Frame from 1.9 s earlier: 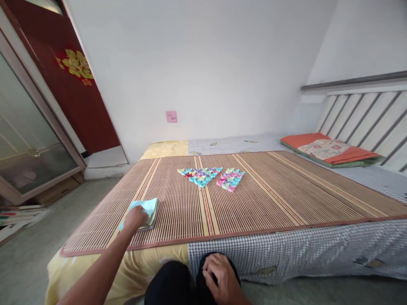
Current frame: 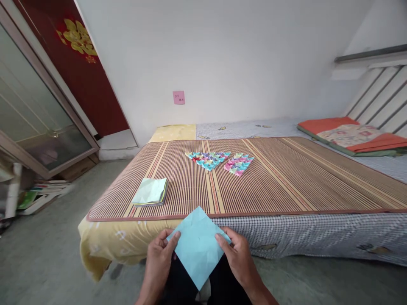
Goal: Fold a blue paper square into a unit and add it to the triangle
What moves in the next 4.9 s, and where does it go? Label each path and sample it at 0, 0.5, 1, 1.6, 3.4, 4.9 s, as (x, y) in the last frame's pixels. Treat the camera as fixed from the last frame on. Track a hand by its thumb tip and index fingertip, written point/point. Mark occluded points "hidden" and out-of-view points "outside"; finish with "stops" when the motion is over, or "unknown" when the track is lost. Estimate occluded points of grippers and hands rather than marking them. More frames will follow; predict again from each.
light blue paper square: (198, 247) (210, 226) (190, 236) (189, 236) (210, 256) (197, 237)
left hand: (180, 231)/(177, 240) (197, 249)/(197, 242) unknown
right hand: (216, 233)/(215, 242) (223, 227)/(219, 230) (206, 248)/(201, 268) (209, 250)/(216, 268) (214, 242)/(223, 256) (215, 258)/(201, 244)

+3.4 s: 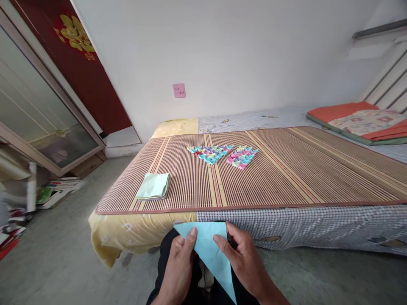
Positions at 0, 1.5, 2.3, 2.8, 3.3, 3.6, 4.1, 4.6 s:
light blue paper square: (211, 247) (198, 230) (199, 228) (199, 229) (199, 232) (203, 231) (209, 234) (206, 236)
left hand: (197, 228)/(198, 249) (195, 226)/(195, 234) (204, 233)/(205, 242) (206, 231)/(202, 242) (207, 232)/(201, 244) (203, 227)/(201, 236) (204, 236)/(210, 232) (206, 238)/(198, 240)
right hand: (215, 234)/(223, 247) (215, 249)/(201, 236) (213, 231)/(215, 241) (213, 228)/(219, 239) (215, 228)/(215, 223) (216, 225)/(221, 232) (221, 228)/(219, 231) (222, 223)/(218, 216)

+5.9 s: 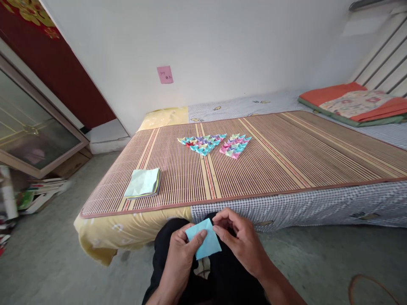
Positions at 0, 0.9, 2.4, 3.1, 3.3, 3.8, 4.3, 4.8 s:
light blue paper square: (204, 238) (205, 237) (203, 230) (205, 232) (208, 225) (211, 225) (207, 231) (198, 223)
left hand: (207, 230)/(200, 242) (210, 229)/(201, 243) (210, 228)/(209, 237) (217, 229)/(212, 243) (219, 233)/(214, 244) (209, 234)/(207, 231) (212, 230)/(210, 235) (202, 222)/(201, 227)
right hand: (214, 226)/(215, 226) (212, 224)/(214, 230) (213, 212)/(212, 229) (205, 218)/(214, 230) (209, 210)/(219, 224) (210, 209)/(221, 221) (204, 216)/(215, 227) (209, 215)/(215, 231)

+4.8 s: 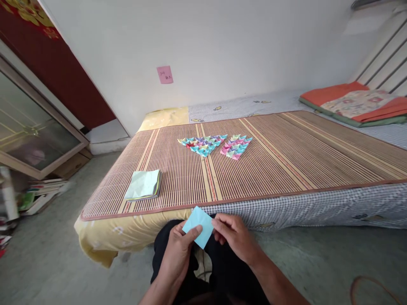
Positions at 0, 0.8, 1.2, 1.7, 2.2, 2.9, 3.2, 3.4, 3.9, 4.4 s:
light blue paper square: (199, 226) (216, 232) (210, 233) (207, 230) stops
left hand: (203, 225)/(202, 231) (214, 237)/(213, 251) (219, 233)/(216, 234) (210, 229)/(208, 235) (209, 230)/(208, 235) (210, 229)/(208, 236) (209, 230)/(209, 233) (210, 230)/(209, 233) (210, 230)/(210, 226) (210, 230)/(210, 226)
right hand: (211, 218)/(217, 235) (215, 218)/(226, 229) (210, 221)/(223, 233) (224, 219)/(218, 206) (225, 229)/(216, 218) (223, 232)/(215, 220) (222, 236)/(213, 223) (223, 238)/(213, 223) (219, 238)/(211, 217) (222, 235)/(215, 220)

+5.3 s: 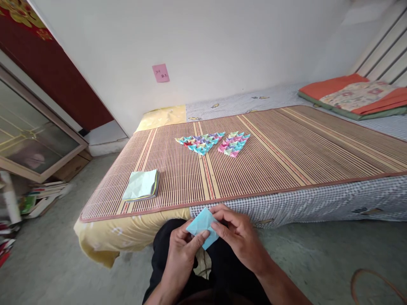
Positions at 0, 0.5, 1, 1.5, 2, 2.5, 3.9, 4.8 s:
light blue paper square: (203, 227) (203, 222) (203, 215) (204, 214) (201, 214) stops
left hand: (210, 232)/(211, 225) (209, 225)/(206, 233) (208, 219)/(207, 218) (201, 220)/(203, 219) (203, 215)/(204, 216) (204, 215)/(204, 214) stops
right hand: (212, 223)/(211, 230) (211, 226)/(201, 227) (212, 223)/(201, 224) (212, 222)/(201, 222) (212, 226)/(199, 228) (212, 228)/(200, 225) (212, 226)/(208, 229) (211, 230)/(206, 226)

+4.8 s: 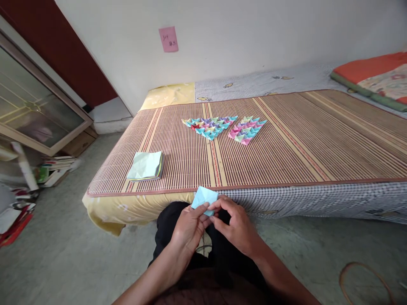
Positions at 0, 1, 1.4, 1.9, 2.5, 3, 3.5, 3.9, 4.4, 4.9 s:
light blue paper square: (205, 201) (205, 201) (206, 201) (204, 200) (213, 203) (213, 202) (211, 200) (202, 196) (202, 195) (204, 193)
left hand: (213, 202)/(211, 202) (209, 203)/(210, 201) (213, 204)/(211, 202) (215, 204)/(210, 202) (225, 211)/(216, 198) (221, 207)/(221, 213) (220, 207)/(220, 207) (211, 201)/(207, 205) (209, 199)/(205, 203) (212, 202)/(209, 206)
right hand: (215, 216)/(210, 212) (217, 215)/(210, 212) (217, 213)/(212, 216) (218, 214)/(212, 217) (215, 206)/(213, 208) (213, 203)/(217, 208) (216, 196)/(220, 207) (210, 203)/(212, 216) (207, 207)/(212, 217) (209, 202)/(213, 213)

